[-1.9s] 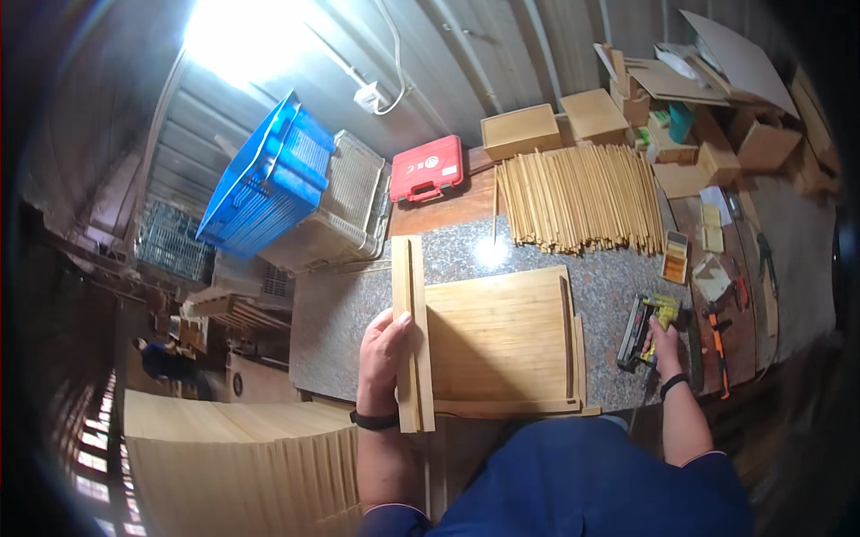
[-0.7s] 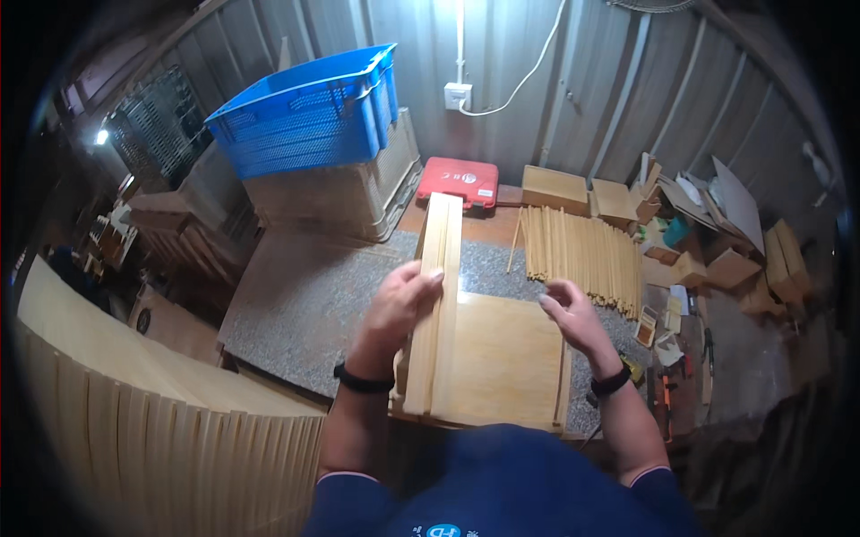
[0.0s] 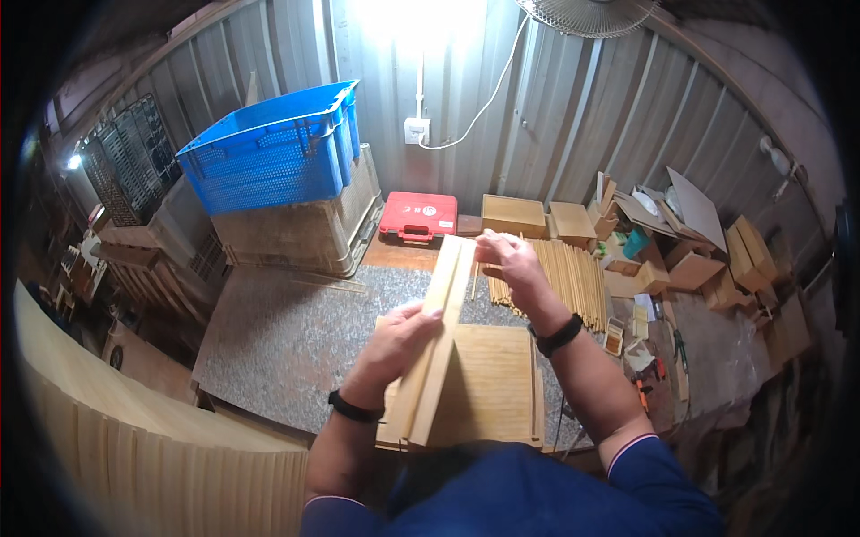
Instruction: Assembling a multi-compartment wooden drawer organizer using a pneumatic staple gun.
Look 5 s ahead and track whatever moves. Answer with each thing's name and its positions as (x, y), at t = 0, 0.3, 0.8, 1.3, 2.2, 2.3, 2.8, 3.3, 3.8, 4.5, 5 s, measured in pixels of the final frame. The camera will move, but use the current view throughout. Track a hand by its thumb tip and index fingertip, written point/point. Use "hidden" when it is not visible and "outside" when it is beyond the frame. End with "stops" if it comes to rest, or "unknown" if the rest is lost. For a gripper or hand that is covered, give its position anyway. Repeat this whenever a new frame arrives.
wooden compartment drawer organizer: (433, 342) (367, 350) (389, 348) (444, 363) (443, 365) (439, 365) (452, 360) (461, 357) (473, 364) (489, 513) outside
left hand: (431, 311)/(443, 316) (325, 315)/(327, 317) (321, 353)/(322, 332) (361, 364)/(379, 372) (380, 378)/(394, 387) (378, 378)/(393, 385) (361, 372)/(379, 373) (359, 351)/(359, 338) (386, 393)/(368, 360) outside unknown
right hand: (487, 240)/(478, 248) (528, 369)/(524, 375) (506, 376)/(500, 384) (533, 354)/(512, 359) (519, 361)/(495, 357) (514, 359)/(490, 356) (539, 352)/(523, 343) (567, 367)/(562, 359) (569, 390)/(557, 370) (549, 466)/(538, 452) outside

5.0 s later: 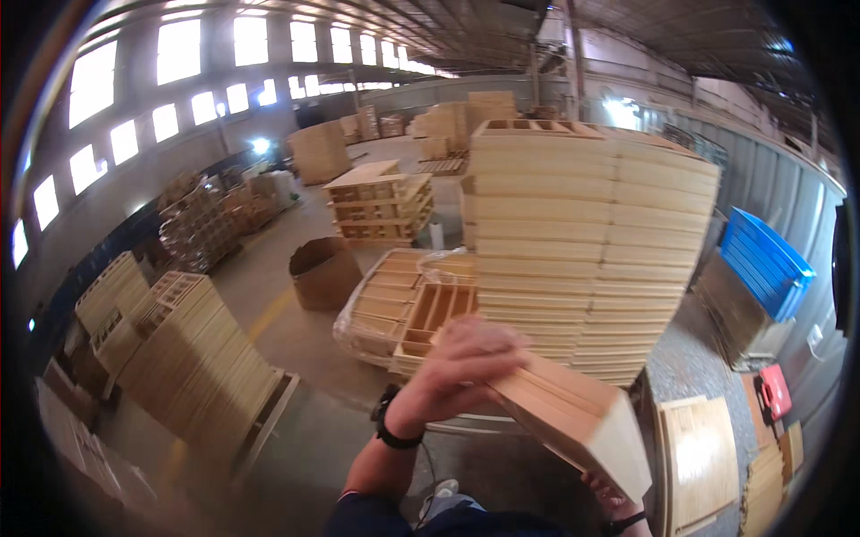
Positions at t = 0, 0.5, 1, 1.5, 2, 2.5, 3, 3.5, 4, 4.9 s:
wooden compartment drawer organizer: (564, 416) (346, 345) (423, 322) (446, 329) (450, 336) (438, 324) hidden hidden hidden hidden
left hand: (507, 394)/(518, 361) (310, 365)/(308, 359) (383, 304)/(387, 293) (415, 309)/(423, 302) (419, 316)/(419, 317) (402, 328)/(410, 309) (461, 389)/(464, 382) (553, 471)/(551, 469) outside outside
right hand: (620, 463)/(594, 471) (392, 378)/(396, 376) (416, 361)/(410, 366) (440, 358)/(434, 364) (434, 379)/(442, 376) (439, 384)/(437, 394) outside outside outside outside

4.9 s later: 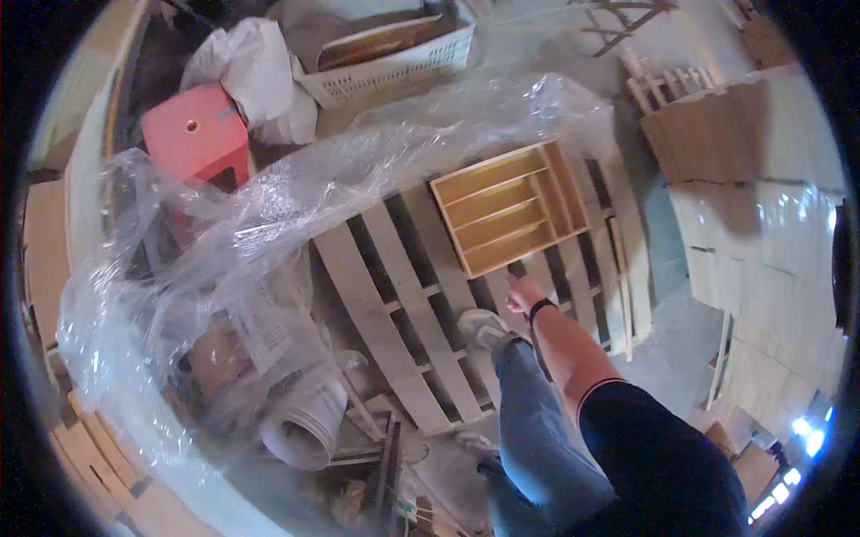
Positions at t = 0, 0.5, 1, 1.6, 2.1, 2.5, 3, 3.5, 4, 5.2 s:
wooden compartment drawer organizer: (511, 208) (495, 216) (505, 319) outside outside outside outside outside outside outside
left hand: outside outside (490, 523)/(489, 517) outside outside outside outside outside outside outside
right hand: (504, 289)/(505, 292) (502, 261)/(500, 261) (528, 368)/(523, 356) outside outside outside outside outside outside outside

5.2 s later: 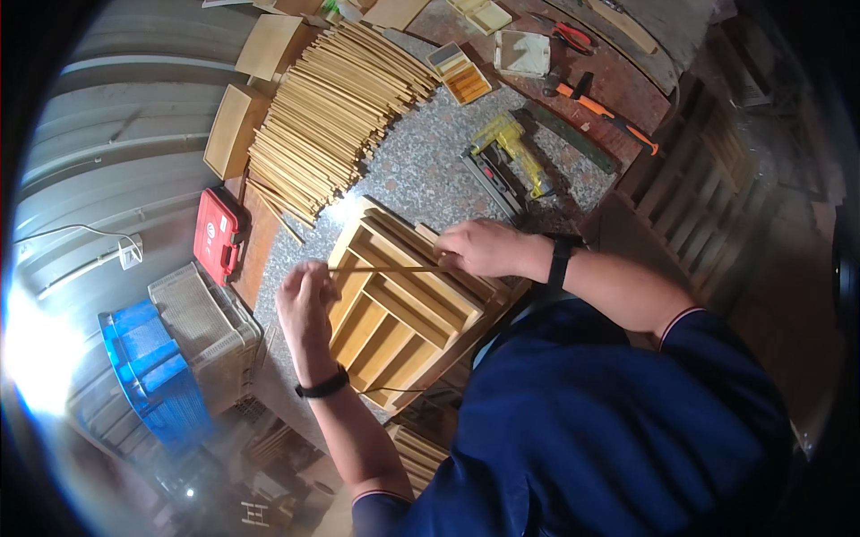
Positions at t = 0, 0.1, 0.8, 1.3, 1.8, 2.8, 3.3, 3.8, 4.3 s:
yellow pneumatic staple gun: (504, 160) (504, 160) (504, 160) (504, 160) (503, 160) (522, 284) (519, 279) (463, 203) (417, 207)
thin wooden strip: (384, 270) (395, 256) (415, 247) (424, 257) (428, 257) (423, 257) stops
left hand: (318, 264)/(328, 268) (327, 233)/(336, 238) (374, 207)/(365, 207) (421, 252)/(417, 242) (452, 290)/(449, 288) (456, 290)/(450, 290) (452, 291)/(450, 288) (372, 240)/(371, 219) (366, 230)/(370, 218)
right hand: (448, 256)/(446, 250) (452, 265)/(454, 260) (462, 280)/(457, 275) (460, 297)/(466, 290) (527, 169)/(540, 140) (511, 280)/(523, 286) (509, 267)/(519, 277) (452, 194)/(462, 206) (402, 196)/(413, 211)

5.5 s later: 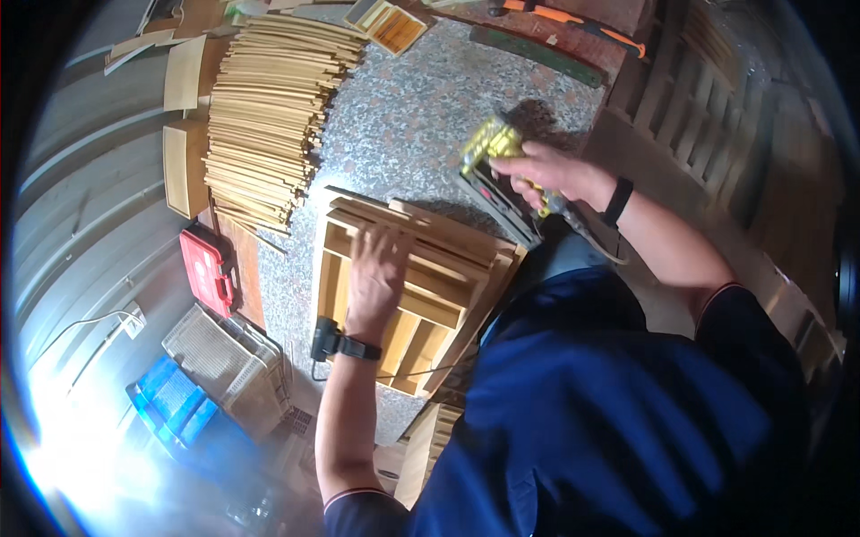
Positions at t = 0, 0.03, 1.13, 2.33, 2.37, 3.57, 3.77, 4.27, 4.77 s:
wooden compartment drawer organizer: (396, 295) (397, 294) (323, 337) (383, 296) (382, 301) (393, 295) stops
yellow pneumatic staple gun: (503, 175) (501, 165) (494, 131) stops
thin wooden strip: hidden hidden hidden hidden hidden (355, 238) (368, 230) (395, 235) (406, 238)
left hand: (387, 244)/(391, 224) (398, 250)/(403, 230) (250, 384)/(252, 388) (296, 286)/(296, 291) (290, 274)/(289, 280) (293, 255)/(297, 250) (291, 209)/(290, 203) (347, 205)/(342, 201) (421, 254)/(412, 226)
right hand: (490, 174)/(501, 188) (493, 161)/(503, 175) (494, 195)/(496, 175) (464, 259)/(464, 249) (462, 262)/(462, 252) (414, 226)/(418, 214) (425, 247)/(434, 240) (448, 266)/(454, 251) (459, 263)/(462, 260)

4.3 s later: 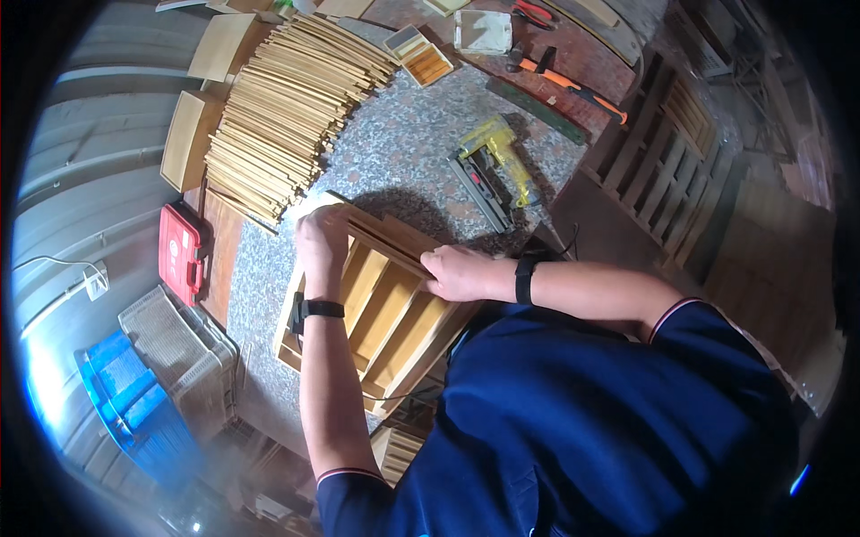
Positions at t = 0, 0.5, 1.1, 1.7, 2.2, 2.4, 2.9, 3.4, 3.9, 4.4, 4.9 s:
yellow pneumatic staple gun: (493, 165) (493, 165) (475, 166) (462, 175) (462, 174) (463, 173) (490, 236) (498, 265) (499, 268) (462, 229) (392, 202)
left hand: (346, 211)/(341, 208) (407, 269)/(403, 241) (434, 287)/(432, 279) (435, 291)/(435, 281) (434, 291)/(434, 278) (432, 291)/(435, 281) (434, 293)/(438, 282) (434, 292)/(439, 282) (436, 291)/(437, 283) (433, 292)/(436, 279) (327, 232)/(330, 218)
right hand: (430, 283)/(436, 271) (440, 283)/(441, 281) (486, 170)/(497, 148) (462, 172)/(477, 173) (462, 174)/(476, 172) (460, 171)/(471, 173) (479, 226)/(493, 235) (487, 261)/(503, 267) (487, 259)/(503, 266) (451, 218)/(460, 231) (375, 195)/(393, 203)

